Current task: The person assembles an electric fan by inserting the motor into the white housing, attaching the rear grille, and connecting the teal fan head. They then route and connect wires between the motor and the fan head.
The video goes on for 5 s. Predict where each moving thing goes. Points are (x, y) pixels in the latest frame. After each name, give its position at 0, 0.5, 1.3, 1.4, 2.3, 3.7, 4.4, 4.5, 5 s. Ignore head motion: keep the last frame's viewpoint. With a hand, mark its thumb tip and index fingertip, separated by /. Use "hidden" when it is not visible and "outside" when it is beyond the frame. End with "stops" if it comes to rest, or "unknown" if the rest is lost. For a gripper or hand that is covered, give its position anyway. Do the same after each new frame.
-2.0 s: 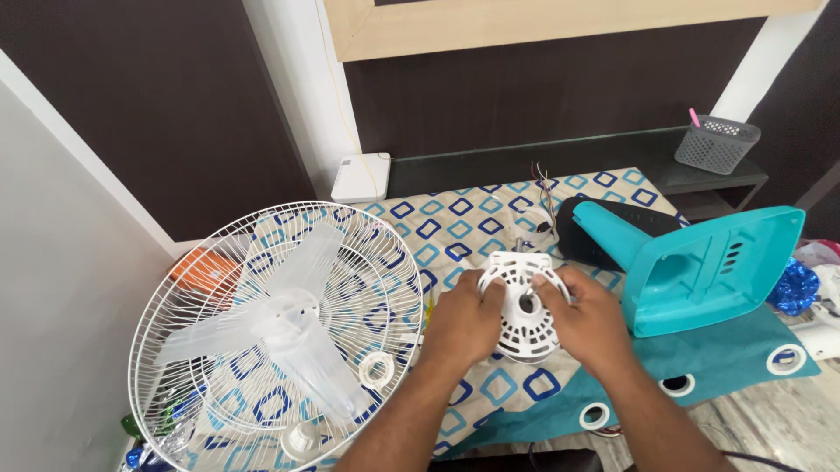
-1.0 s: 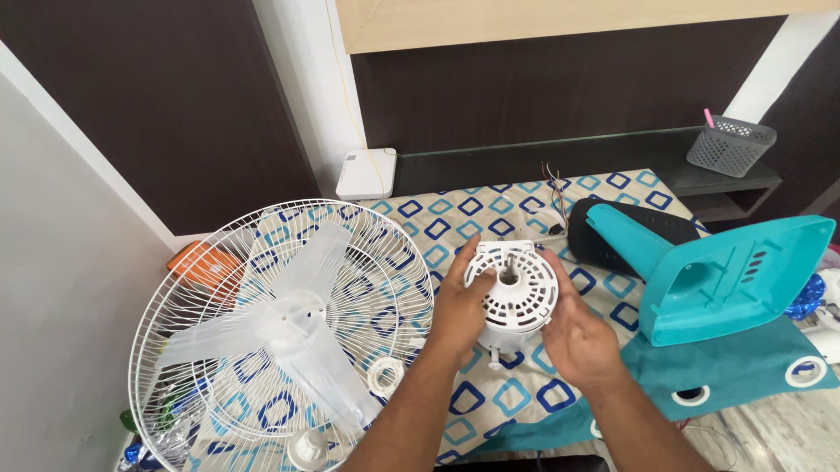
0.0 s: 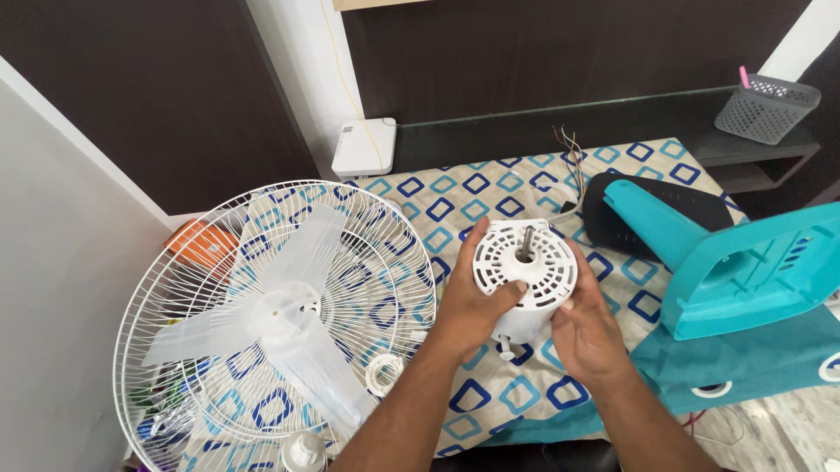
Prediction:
white fan motor housing: (522, 302) (528, 307) (550, 364) (553, 367) (542, 368) (525, 336) (524, 290) (524, 291) (522, 283)
round white perforated motor cover: (525, 265) (531, 279) (556, 365) (559, 368) (546, 370) (547, 371) (544, 341) (544, 340) (543, 331)
left hand: (523, 287)/(488, 220) (525, 309)/(484, 235) (535, 327)/(532, 299) (535, 326)/(530, 302) (501, 347)/(506, 296) (524, 394)/(487, 317) (515, 369)/(520, 302) (519, 368)/(516, 296) (556, 333)/(540, 296)
right hand: (561, 297)/(562, 242) (571, 285)/(549, 259) (587, 320)/(561, 290) (587, 310)/(558, 292) (578, 338)/(557, 291) (541, 407)/(565, 345) (555, 349)/(575, 315) (558, 349)/(574, 315) (568, 320)/(562, 279)

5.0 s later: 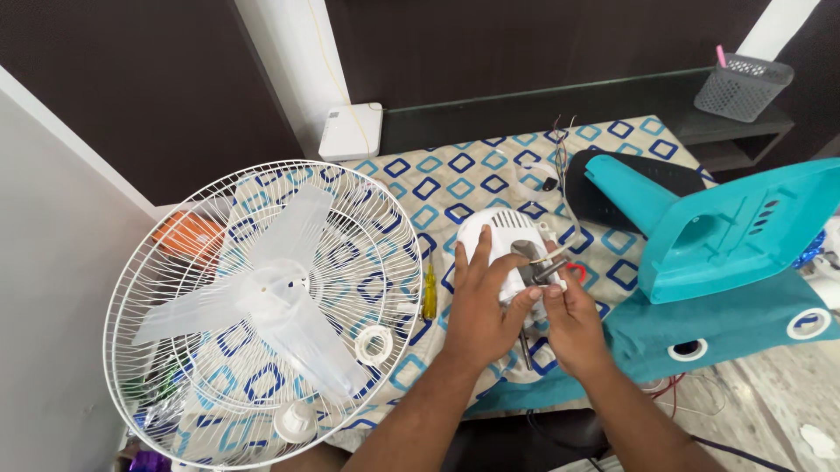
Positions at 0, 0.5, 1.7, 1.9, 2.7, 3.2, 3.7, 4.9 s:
white fan motor housing: (507, 249) (503, 248) (506, 260) (505, 259) (514, 260) (512, 263) (510, 266) (512, 251)
round white perforated motor cover: (528, 294) (525, 295) (520, 306) (518, 304) (528, 308) (526, 309) (525, 311) (540, 306)
white plastic neck joint: (544, 245) (544, 245) (544, 245) (544, 245) (561, 231) (584, 210) (603, 307) (613, 271)
left hand: (538, 292)/(524, 259) (528, 296)/(518, 261) (494, 315)/(464, 264) (497, 322)/(464, 270) (499, 320)/(479, 310) (498, 319)/(478, 309) (494, 329)/(465, 306) (549, 307)/(531, 264)
right hand: (551, 283)/(545, 246) (541, 286)/(536, 258) (531, 312)/(538, 265) (538, 313)/(545, 268) (556, 250)/(560, 224) (606, 222)/(609, 207) (639, 293)/(625, 277) (623, 280)/(637, 253)

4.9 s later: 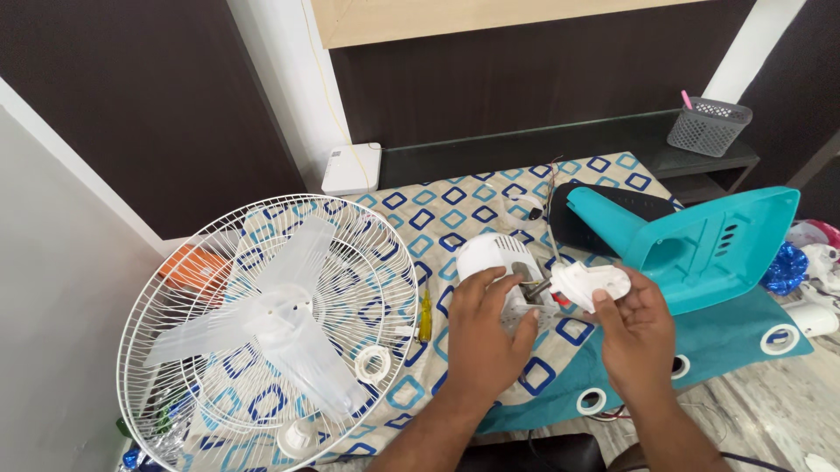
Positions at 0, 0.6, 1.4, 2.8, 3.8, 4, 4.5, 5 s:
round white perforated motor cover: (525, 315) (533, 309) (530, 308) (511, 331) (520, 328) (521, 324) (517, 323) (514, 322)
white plastic neck joint: (588, 283) (587, 265) (568, 272) (535, 270) (538, 271) (536, 271) (539, 271) (548, 267)
left hand: (533, 316)/(516, 277) (541, 316)/(531, 255) (535, 316)/(528, 290) (540, 335)/(506, 244) (542, 327)/(513, 250) (540, 326)/(511, 250) (541, 321)/(520, 255) (522, 316)/(463, 277)
right hand: (600, 294)/(612, 269) (599, 273)/(603, 242) (584, 272)/(581, 244) (544, 288)/(545, 236) (535, 279)/(547, 241) (536, 275)/(548, 245) (531, 280)/(535, 264) (536, 282)/(540, 267)

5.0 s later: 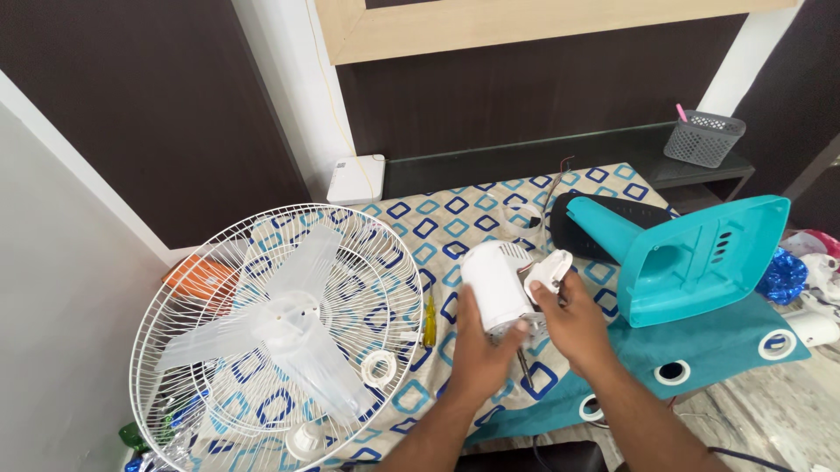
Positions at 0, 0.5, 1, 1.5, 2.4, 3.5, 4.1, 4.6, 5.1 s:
white fan motor housing: (499, 286) (516, 287) (485, 289) (489, 288) (483, 287) (478, 291) stops
white plastic neck joint: (549, 274) (574, 277) (542, 284) (547, 289) (541, 292) stops
left hand: (524, 321)/(466, 283) (485, 302)/(502, 295) (509, 345)/(451, 296) (487, 315)/(456, 279) (474, 310)/(444, 276) (535, 294)/(515, 270) (532, 296)/(517, 275) (533, 302)/(516, 275) (534, 303)/(527, 273)
right hand: (537, 288)/(541, 274) (566, 288)/(559, 277) (542, 298)/(521, 286) (550, 304)/(565, 276) (541, 302)/(549, 280) (542, 308)/(552, 275) (552, 300)/(553, 276) (574, 278)/(557, 273) (623, 283)/(647, 278)

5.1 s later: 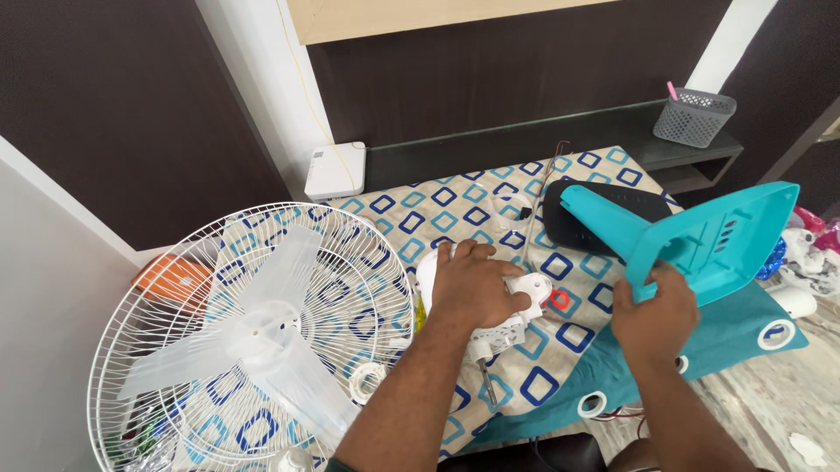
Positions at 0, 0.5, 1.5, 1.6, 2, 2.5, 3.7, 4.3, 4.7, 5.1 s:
teal fan stand: (684, 240) (681, 250) (689, 247) (690, 250) (687, 294) (695, 255) (665, 196) (641, 184) (656, 190) (701, 242)
right hand: (619, 279)/(645, 275) (699, 298)/(737, 287) (714, 272)/(757, 260) (689, 281)/(758, 263) (664, 349)/(726, 346) (736, 326)/(768, 324) (725, 291)/(760, 293) (566, 233)/(572, 244) (603, 244)/(597, 245) (605, 268)/(594, 264)

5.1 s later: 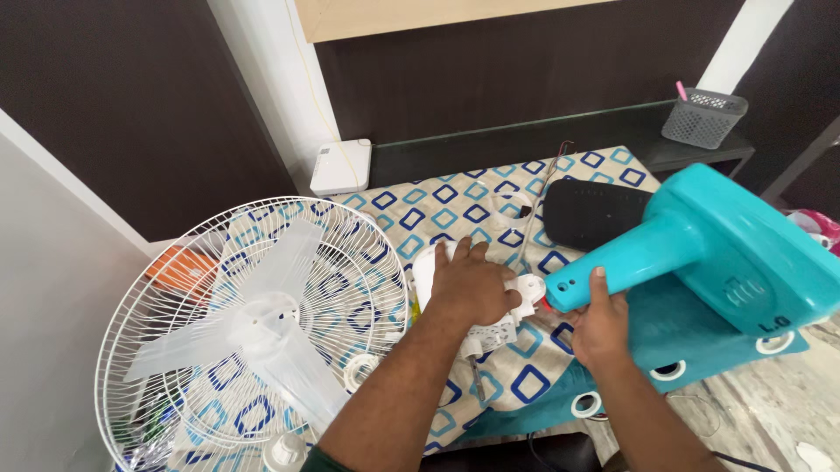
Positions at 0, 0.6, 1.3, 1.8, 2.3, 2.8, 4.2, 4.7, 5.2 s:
teal fan stand: (698, 246) (701, 246) (701, 253) (706, 256) (693, 250) (689, 263) (699, 271) stops
white motor cable with wire ends: (538, 206) (538, 206) (538, 206) (538, 206) (538, 206) (538, 206) (548, 199) (546, 204) (632, 235)
left hand: (517, 300)/(511, 275) (515, 343)/(513, 272) (516, 335)/(511, 300) (521, 337)/(512, 308) (525, 336)/(512, 305) (528, 338)/(515, 306) (522, 261)/(519, 253) (551, 222)/(541, 216) (582, 258)/(575, 258)
right hand: (600, 270)/(591, 266) (594, 268)/(587, 265) (580, 262)/(567, 267) (585, 256)/(571, 264) (566, 263)/(556, 272) (562, 274)/(555, 278) (611, 294)/(594, 305) (608, 295)/(593, 302) (602, 296)/(590, 306)

